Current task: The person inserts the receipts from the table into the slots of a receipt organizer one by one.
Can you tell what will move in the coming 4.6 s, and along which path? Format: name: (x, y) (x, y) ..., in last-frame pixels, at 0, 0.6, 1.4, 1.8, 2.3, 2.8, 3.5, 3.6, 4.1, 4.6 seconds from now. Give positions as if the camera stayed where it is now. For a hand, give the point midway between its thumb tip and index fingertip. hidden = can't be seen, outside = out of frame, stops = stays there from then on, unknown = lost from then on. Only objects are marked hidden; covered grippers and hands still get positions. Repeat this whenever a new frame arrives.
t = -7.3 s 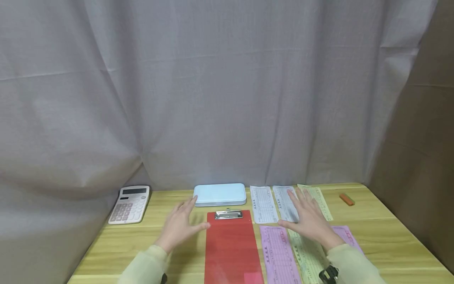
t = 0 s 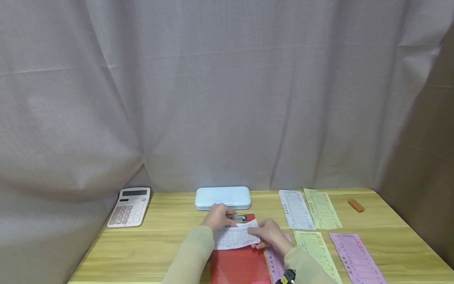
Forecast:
right hand: (259, 230) (261, 229) (258, 223) (259, 223) (259, 223) (259, 223) (269, 213) (272, 210) (284, 203) (295, 197)

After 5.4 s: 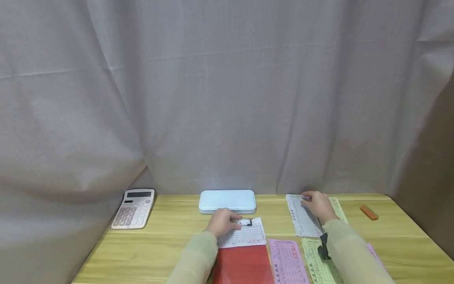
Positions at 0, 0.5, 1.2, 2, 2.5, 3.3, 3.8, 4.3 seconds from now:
white receipt: (302, 217) (302, 216) (300, 216) (290, 212) (294, 208) (287, 217) (275, 235) (260, 241)
right hand: (308, 198) (307, 198) (308, 199) (312, 199) (321, 202) (313, 213) (301, 228) (287, 233)

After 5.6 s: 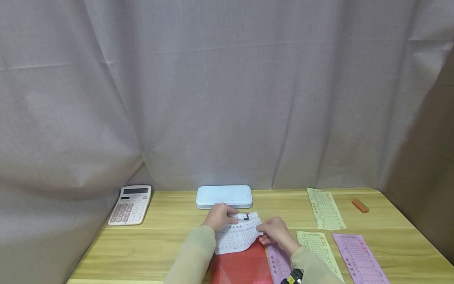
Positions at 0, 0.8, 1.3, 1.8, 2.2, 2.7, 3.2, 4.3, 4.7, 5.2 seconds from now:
right hand: (265, 230) (263, 229) (262, 226) (260, 223) (260, 222) (261, 223) (265, 221) (303, 205) (317, 202) (328, 200)

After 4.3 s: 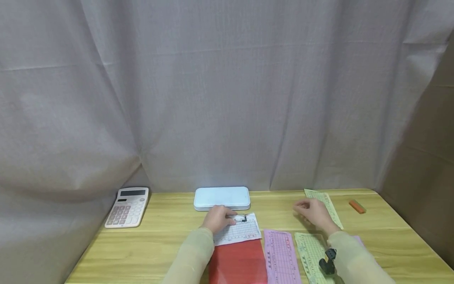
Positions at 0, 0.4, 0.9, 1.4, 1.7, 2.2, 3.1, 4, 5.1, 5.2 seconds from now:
yellow receipt: (326, 204) (326, 204) (326, 204) (320, 209) (318, 209) (313, 207) (311, 207) (305, 204) (284, 214) (281, 215)
right hand: (301, 206) (315, 203) (325, 201) (326, 196) (326, 195) (325, 195) (327, 194) (331, 200) (310, 213) (307, 215)

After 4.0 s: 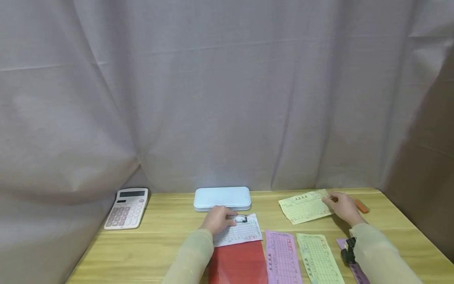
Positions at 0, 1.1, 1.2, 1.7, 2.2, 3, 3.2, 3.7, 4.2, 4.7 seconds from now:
yellow receipt: (306, 207) (286, 217) (282, 219) (269, 226) (259, 235) (242, 237) (240, 238) (236, 237) stops
right hand: (334, 200) (312, 214) (309, 216) (295, 221) (285, 229) (268, 230) (266, 231) (261, 230) stops

